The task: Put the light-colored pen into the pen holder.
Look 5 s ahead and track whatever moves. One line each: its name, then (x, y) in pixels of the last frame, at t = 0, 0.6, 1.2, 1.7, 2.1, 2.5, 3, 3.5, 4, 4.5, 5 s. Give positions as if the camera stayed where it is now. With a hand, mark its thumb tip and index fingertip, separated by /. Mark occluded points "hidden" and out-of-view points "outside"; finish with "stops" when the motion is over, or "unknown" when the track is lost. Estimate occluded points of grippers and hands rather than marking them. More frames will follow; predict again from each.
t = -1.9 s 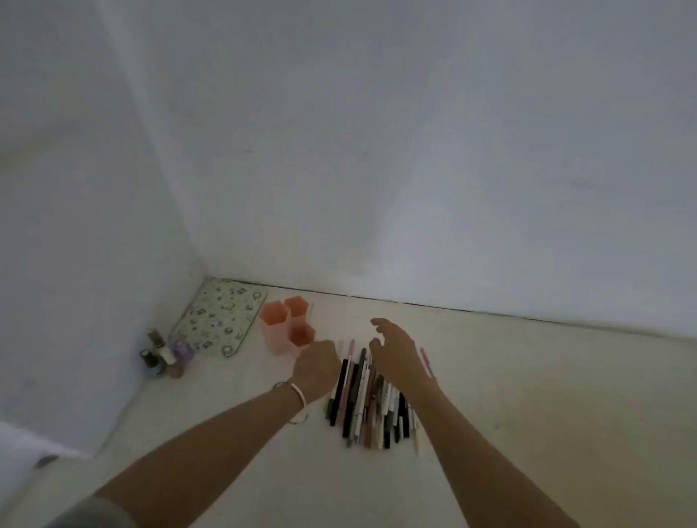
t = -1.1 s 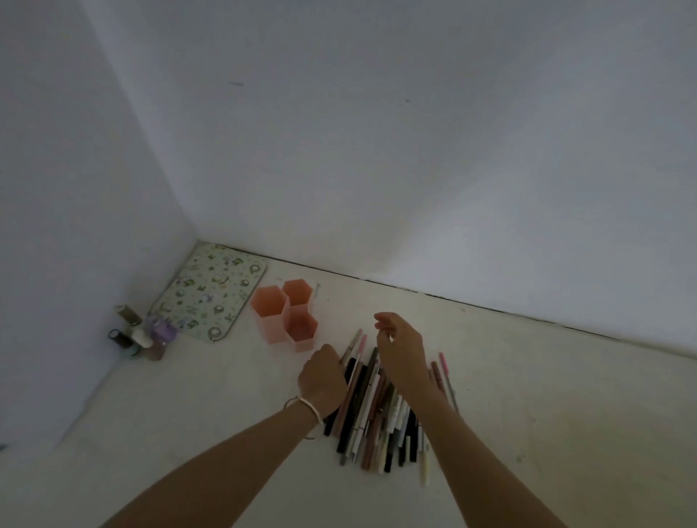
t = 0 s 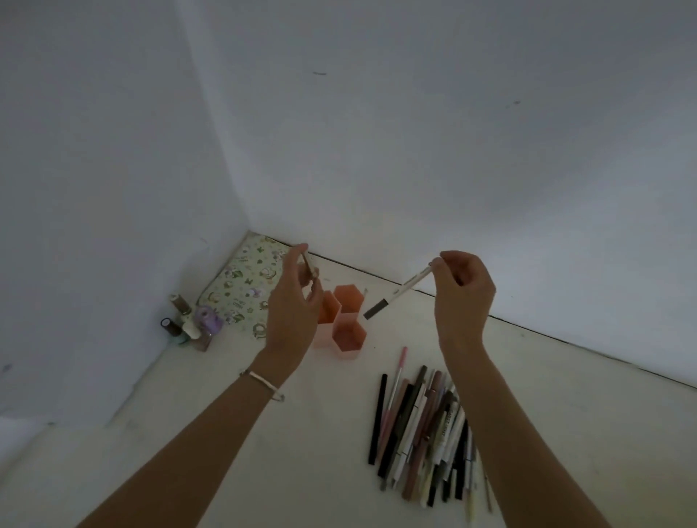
slim beige pen: (309, 269) (312, 291) (312, 291) (312, 291) (312, 291) (312, 291) hidden hidden hidden hidden hidden
white pen with dark cap: (399, 292) (362, 300) (328, 307) (328, 307) (328, 307) hidden hidden hidden hidden hidden hidden
black pen: (377, 419) (377, 419) (377, 419) (310, 326) (289, 275) (311, 306) stops
slim pink and silver pen: (394, 386) (394, 386) (394, 386) (391, 343) (389, 299) (346, 289) (307, 309) stops
dusty pink pen: (392, 419) (392, 419) (392, 419) (392, 419) (392, 419) (392, 419) (401, 396) (387, 376) (304, 309) hidden hidden
dark olive pen: (409, 405) (409, 405) (409, 405) (409, 405) (409, 405) (409, 405) (409, 405) (409, 405) (409, 374) (372, 287) hidden
left hand: (317, 278)/(306, 245) (297, 357)/(306, 347) (385, 386)/(373, 360) (304, 296)/(306, 271) (280, 261)/(273, 235) (273, 323)/(274, 302) (393, 398)/(391, 387) (395, 367)/(395, 337) (301, 300)/(286, 265) (309, 299)/(310, 290) (321, 377)/(329, 365)
right hand: (438, 262)/(439, 256) (321, 289)/(319, 285) (443, 311)/(437, 291) (401, 351)/(401, 343) (424, 268)/(427, 259) (371, 271)/(376, 259) (437, 301)/(433, 274) (458, 340)/(450, 327) (429, 343)/(424, 350) (414, 258)/(411, 255) (360, 300)/(355, 287)

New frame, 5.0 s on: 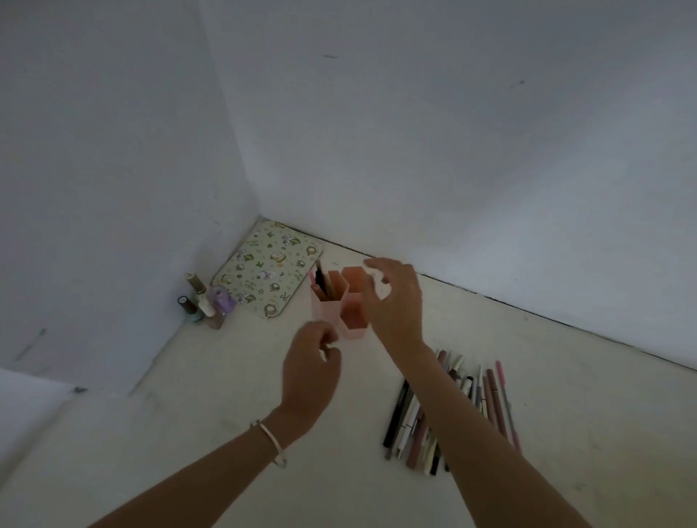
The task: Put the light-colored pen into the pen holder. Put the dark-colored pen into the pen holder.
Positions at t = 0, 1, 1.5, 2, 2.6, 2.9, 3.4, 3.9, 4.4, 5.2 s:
black pen: (395, 412) (394, 359) (329, 303) (314, 270) (322, 284) (322, 284) (322, 284) (322, 284) hidden hidden
white pen: (407, 422) (407, 422) (408, 354) (409, 267) (351, 281) (327, 287) (327, 287) (327, 287) hidden hidden
grey pen: (394, 420) (394, 420) (394, 420) (394, 420) (394, 420) (394, 420) (398, 342) (383, 343) (307, 267) hidden
slim pale beige pen: hidden hidden hidden (402, 412) (402, 412) (402, 412) (402, 412) (402, 412) (425, 276) hidden
left hand: (329, 352)/(337, 340) (404, 336)/(402, 312) (323, 281)/(318, 255) (308, 263)/(300, 241) (302, 319)/(310, 304) (393, 383)/(382, 368) (399, 311)/(402, 296) (380, 309)/(383, 292) (293, 247)/(282, 223) (282, 281)/(290, 262)
right hand: (367, 278)/(363, 266) (459, 341)/(452, 332) (423, 367)/(422, 365) (436, 242)/(435, 241) (349, 280)/(343, 278) (436, 289)/(426, 276) (471, 331)/(460, 325) (412, 361)/(418, 369) (459, 243)/(466, 232) (349, 277)/(343, 270)

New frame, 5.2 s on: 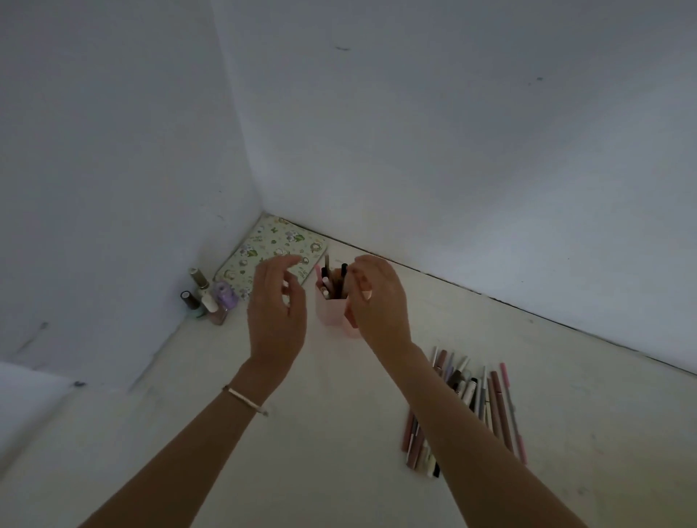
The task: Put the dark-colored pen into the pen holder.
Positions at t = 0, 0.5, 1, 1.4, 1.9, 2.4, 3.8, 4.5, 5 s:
reddish brown pen: (408, 428) (408, 428) (430, 381) (379, 333) (351, 329) (311, 248) hidden hidden hidden
silver pen with clear cap: hidden hidden (425, 396) (420, 382) (414, 365) (448, 260) hidden hidden hidden
slim grey and silver pen: hidden hidden hidden hidden (419, 438) (419, 438) (422, 348) (385, 262) hidden
rose brown pen: (455, 390) (455, 390) (455, 390) (455, 390) (455, 390) (455, 390) (455, 390) (457, 308) (409, 258)
left hand: (288, 278)/(297, 259) (420, 377)/(412, 359) (416, 356)/(413, 337) (358, 297)/(353, 269) (335, 298)/(327, 263) (311, 248)/(289, 210) (393, 345)/(391, 319) (317, 245)/(290, 204) (290, 279)/(296, 257)
right hand: (356, 275)/(350, 267) (488, 315)/(475, 297) (493, 337)/(481, 325) (436, 356)/(434, 359) (421, 356)/(424, 357) (480, 239)/(503, 222) (481, 322)/(479, 295) (447, 280)/(461, 266) (401, 248)/(415, 234)

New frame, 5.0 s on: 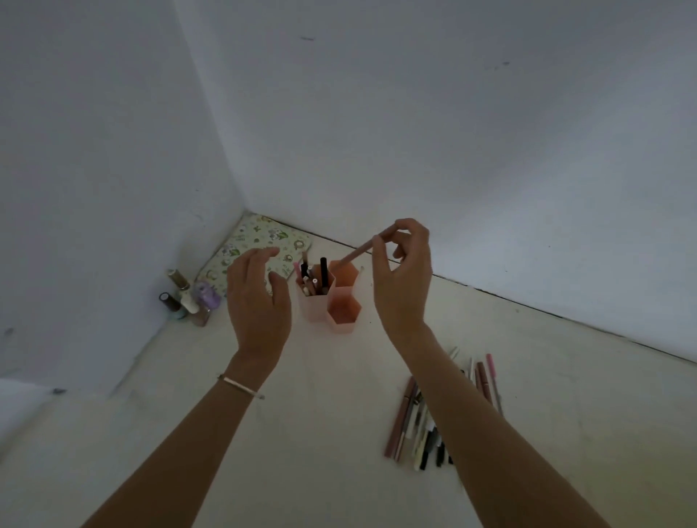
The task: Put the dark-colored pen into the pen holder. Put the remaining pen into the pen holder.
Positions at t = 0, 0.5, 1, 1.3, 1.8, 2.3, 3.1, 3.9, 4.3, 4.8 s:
thick brown pen: (400, 417) (400, 417) (412, 414) (399, 352) (318, 274) hidden hidden hidden hidden hidden
dark brown pen with clear cap: (435, 380) (435, 380) (435, 380) (435, 380) (444, 319) (381, 263) hidden hidden hidden hidden
grey and pink pen: hidden hidden hidden (409, 413) (409, 413) (409, 413) (409, 413) (392, 344) (377, 350) (313, 253)
white pen with tan cap: hidden hidden hidden hidden hidden hidden hidden (412, 414) (412, 414) (419, 292)
left hand: (267, 276)/(273, 254) (364, 328)/(372, 320) (412, 382)/(401, 378) (400, 332)/(393, 317) (304, 257)/(289, 229) (300, 274)/(297, 258) (406, 362)/(407, 357) (394, 324)/(396, 314) (379, 330)/(378, 307) (307, 244)/(287, 211)
right hand: (378, 240)/(390, 226) (402, 273)/(396, 247) (506, 336)/(496, 312) (483, 343)/(482, 329) (466, 289)/(467, 285) (411, 239)/(423, 230) (473, 292)/(462, 265) (450, 354)/(442, 345) (421, 366)/(418, 359) (448, 250)/(452, 239)

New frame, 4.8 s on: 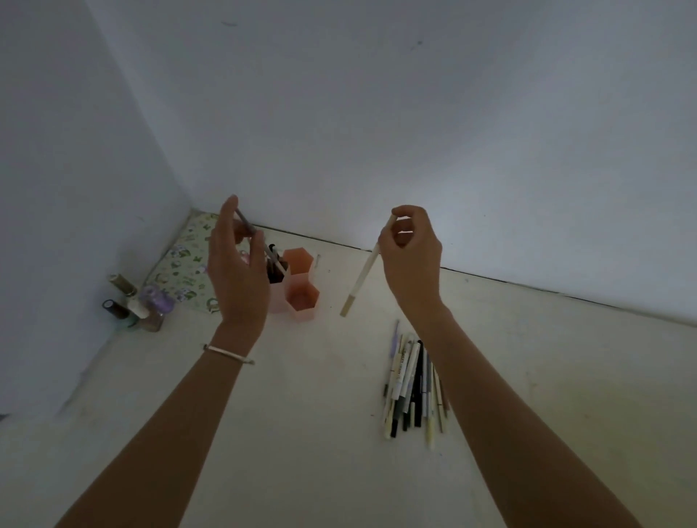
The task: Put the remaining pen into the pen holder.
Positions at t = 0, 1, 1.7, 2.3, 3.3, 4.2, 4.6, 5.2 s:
slim lilac pen: (391, 357) (391, 357) (391, 357) (356, 301) (230, 248) hidden hidden hidden
white printed pen: (409, 372) (409, 372) (409, 372) hidden (363, 257) (267, 268) hidden hidden
slim white pen: hidden hidden hidden (332, 363) (332, 363) (332, 363) (338, 309) (286, 271)
cream pen: hidden hidden hidden (355, 393) (355, 393) (355, 393) (355, 393) (360, 342)
left hand: (253, 232)/(228, 200) (277, 295)/(283, 280) (399, 338)/(387, 329) (351, 296)/(347, 276) (234, 264)/(219, 240) (340, 342)/(332, 330) (344, 309)/(338, 288) (290, 266)/(262, 224)
right hand: (389, 226)/(392, 214) (295, 277)/(270, 253) (472, 322)/(460, 293) (403, 348)/(405, 346) (370, 253)/(389, 231) (386, 265)/(379, 237) (386, 326)/(382, 313) (359, 331)/(361, 315)

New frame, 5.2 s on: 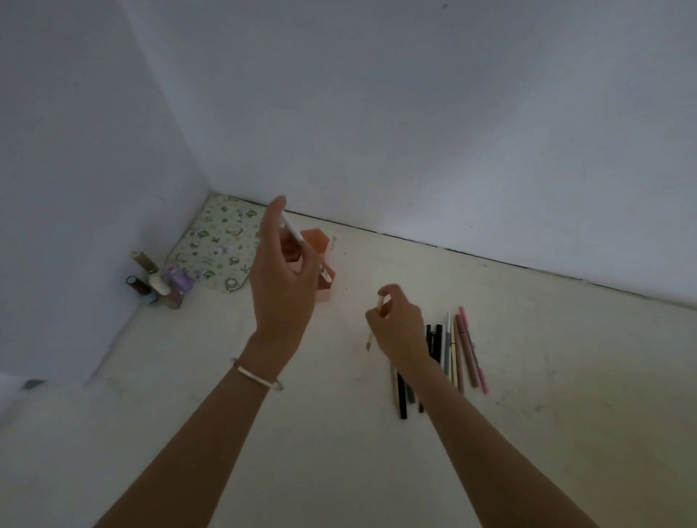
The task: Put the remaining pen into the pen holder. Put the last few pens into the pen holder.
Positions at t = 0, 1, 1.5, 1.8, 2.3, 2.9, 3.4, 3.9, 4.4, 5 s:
slim white pen: (304, 245) (303, 233) (303, 229) (303, 229) (303, 229) hidden hidden hidden hidden hidden
cream pen: (376, 321) (317, 230) (317, 230) (317, 230) (317, 230) (317, 230) (317, 230) (317, 230) (317, 230) hidden
slim gold pen: (394, 381) (394, 381) (394, 381) (388, 349) (387, 250) (314, 197) (308, 212) (303, 223) (303, 223) hidden
long black pen: (402, 390) (402, 390) (402, 390) (402, 390) (402, 390) (408, 217) (337, 215) (324, 233) stops
white pen with grey cap: (412, 366) (412, 366) (412, 366) (412, 366) (412, 366) (412, 366) (412, 366) (412, 366) (413, 309) (326, 191)
light grey pen: hidden hidden (420, 359) (420, 359) (420, 359) (420, 359) (420, 359) (420, 359) (420, 359) (415, 289)
left hand: (308, 242)/(280, 199) (287, 202)/(292, 177) (402, 324)/(387, 312) (392, 328)/(389, 325) (377, 212)/(370, 204) (315, 171)/(313, 154) (292, 187)/(293, 158) (398, 304)/(393, 294) (406, 289)/(402, 272) (312, 178)/(310, 151)
right hand: (374, 312)/(377, 297) (342, 227)/(332, 202) (444, 258)/(438, 235) (445, 282)/(438, 261) (380, 329)/(391, 316) (418, 207)/(435, 175) (345, 211)/(355, 190) (441, 232)/(431, 215) (444, 324)/(436, 315) (420, 275)/(423, 258)

